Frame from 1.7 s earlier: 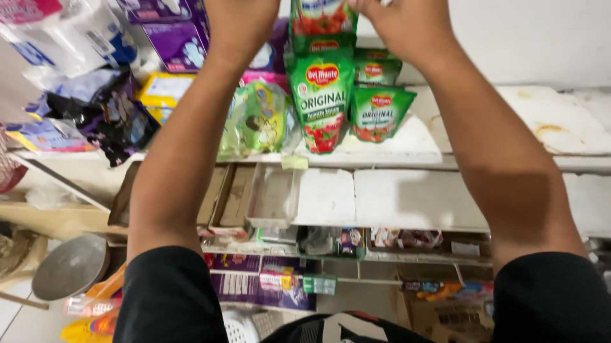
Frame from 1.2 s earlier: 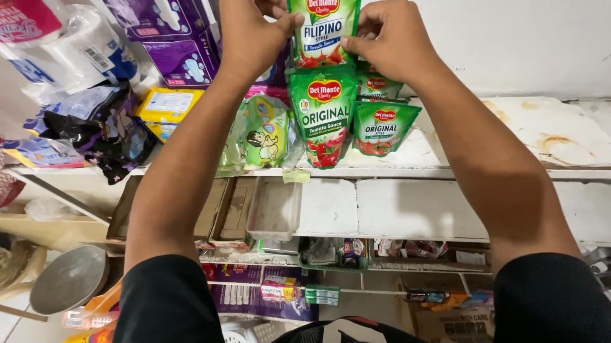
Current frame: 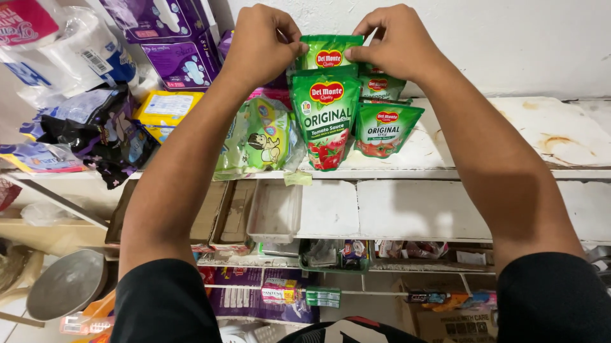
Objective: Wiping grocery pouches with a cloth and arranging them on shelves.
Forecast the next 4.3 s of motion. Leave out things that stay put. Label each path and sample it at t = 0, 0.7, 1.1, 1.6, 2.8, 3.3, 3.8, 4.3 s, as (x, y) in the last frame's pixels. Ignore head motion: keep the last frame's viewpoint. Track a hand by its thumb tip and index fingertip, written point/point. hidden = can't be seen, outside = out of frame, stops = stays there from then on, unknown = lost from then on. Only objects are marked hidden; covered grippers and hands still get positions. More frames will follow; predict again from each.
green Del Monte Filipino Style sauce pouch: (327, 65) (330, 53) (334, 59) (399, 94) hidden hidden hidden hidden
left hand: (298, 48)/(295, 46) (299, 45)/(297, 43) (304, 50)/(299, 47) (370, 196)/(366, 239) outside outside outside outside
right hand: (352, 56)/(356, 42) (358, 53)/(359, 41) (368, 67)/(365, 47) (533, 241)/(537, 230) unknown

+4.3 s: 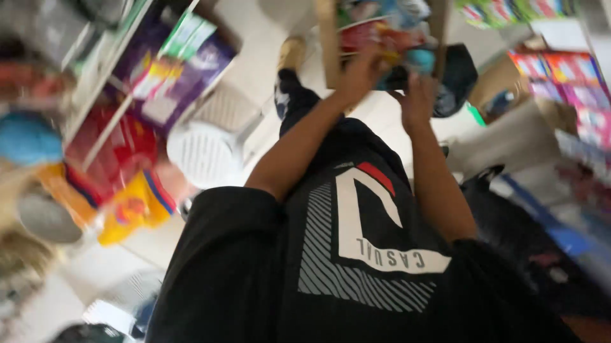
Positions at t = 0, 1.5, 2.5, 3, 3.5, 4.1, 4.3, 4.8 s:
blue and grey cloth: (418, 62) (472, 70) (497, 215) (387, 160) (392, 157) (391, 130) (386, 142) (382, 144)
open cardboard box of pouches: (382, 33) (408, 13) outside stops
red Mafran ketchup pouch: (391, 43) (433, 66) (388, 117) (400, 131) (404, 119) (397, 99) (392, 121) (391, 126)
left hand: (384, 68)/(383, 49) (269, 130)/(267, 130) (378, 132)/(386, 95) (365, 158)/(378, 149) (377, 145)/(394, 111) (373, 128)/(385, 104) (374, 146)/(381, 113) (373, 152)/(385, 124)
right hand: (410, 76)/(407, 79) (430, 75)/(470, 54) (497, 225)/(503, 211) (368, 183)/(406, 160) (366, 169)/(399, 155) (357, 150)/(397, 129) (358, 155)/(400, 138) (355, 154)/(394, 145)

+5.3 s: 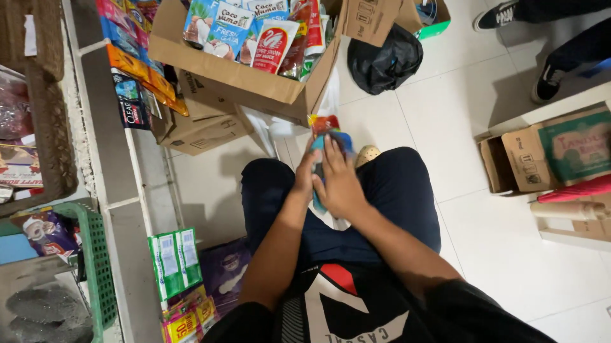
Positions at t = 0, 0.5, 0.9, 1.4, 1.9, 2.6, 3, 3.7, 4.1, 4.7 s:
blue and grey cloth: (329, 157) (330, 156) (329, 169) (340, 164) (343, 169) (336, 162) (338, 160) (341, 161) (349, 167) (347, 171)
red Mafran ketchup pouch: (325, 129) (326, 130) (331, 131) (337, 132) (343, 142) (335, 138) (337, 136) (340, 134) (342, 145) (332, 152)
left hand: (319, 151)/(316, 133) (320, 152)/(321, 137) (320, 154)/(322, 140) (327, 149)/(329, 132) (330, 161)/(333, 138) (323, 162)/(325, 145) (328, 162)/(333, 147) (329, 157)/(332, 139) (336, 161)/(332, 136) (337, 154)/(314, 151)
right hand: (316, 174)/(327, 146) (323, 171)/(337, 140) (319, 179)/(330, 150) (332, 168)/(346, 145) (334, 161)/(358, 143) (321, 176)/(340, 153) (326, 175)/(345, 149) (337, 161)/(358, 135) (352, 149)/(357, 145) (347, 152)/(341, 154)

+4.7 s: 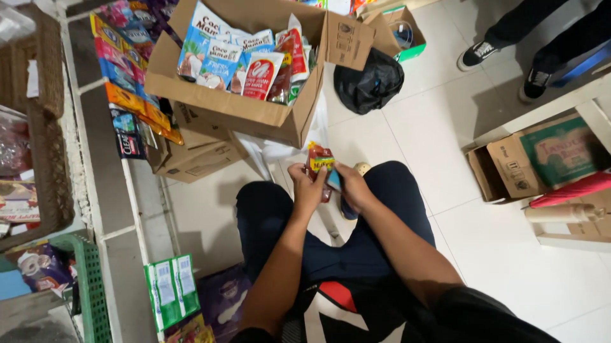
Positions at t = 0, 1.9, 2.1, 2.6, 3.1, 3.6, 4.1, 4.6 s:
blue and grey cloth: (336, 183) hidden hidden hidden (368, 193) (336, 213) (335, 224) (339, 215)
red Mafran ketchup pouch: (321, 166) hidden hidden hidden hidden (342, 187) (340, 195) (337, 192)

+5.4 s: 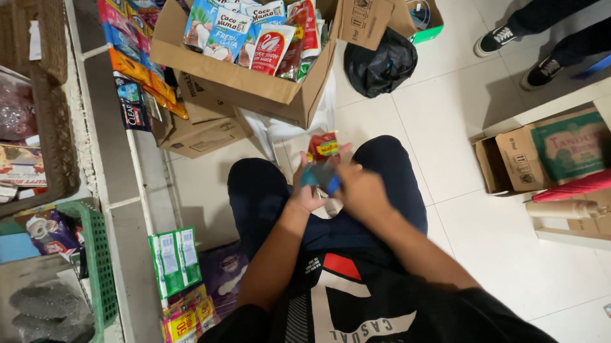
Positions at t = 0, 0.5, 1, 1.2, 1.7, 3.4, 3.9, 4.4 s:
blue and grey cloth: (319, 178) (312, 206) (304, 206) (316, 215) (308, 192) outside stops
red Mafran ketchup pouch: (325, 151) (321, 164) (315, 159) (304, 153) (303, 156) (282, 102) (332, 62) (352, 53)
left hand: (299, 151)/(330, 149) (294, 154)/(338, 146) (287, 149)/(329, 137) (279, 143)/(317, 136) (284, 147)/(313, 143) (288, 94)/(282, 71) (314, 46)/(328, 41) (328, 25)/(343, 19)
right hand: (335, 184)/(334, 165) (329, 211)/(324, 192) (316, 212)/(319, 196) (320, 209)/(321, 199) (315, 200)/(316, 180) outside unknown

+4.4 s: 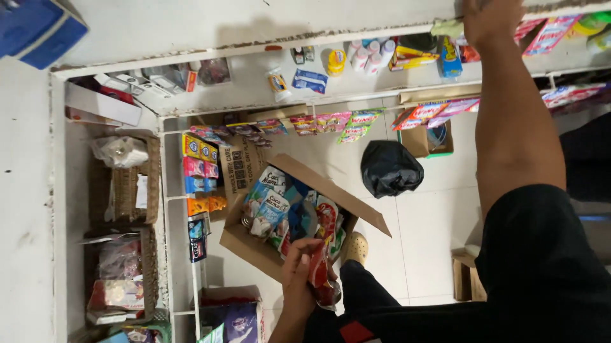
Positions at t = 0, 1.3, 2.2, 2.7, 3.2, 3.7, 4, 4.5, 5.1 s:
blue and grey cloth: (301, 215) (301, 215) (301, 215) (301, 215) (301, 215) (301, 215) (301, 215) (301, 215) (296, 200)
red Mafran ketchup pouch: (322, 276) outside outside outside hidden hidden hidden hidden hidden
left hand: (307, 257)/(319, 242) outside outside outside unknown
right hand: outside outside outside outside outside (298, 297)/(299, 281) (305, 265)/(310, 256) (319, 247)/(322, 241) (298, 231)/(295, 213)

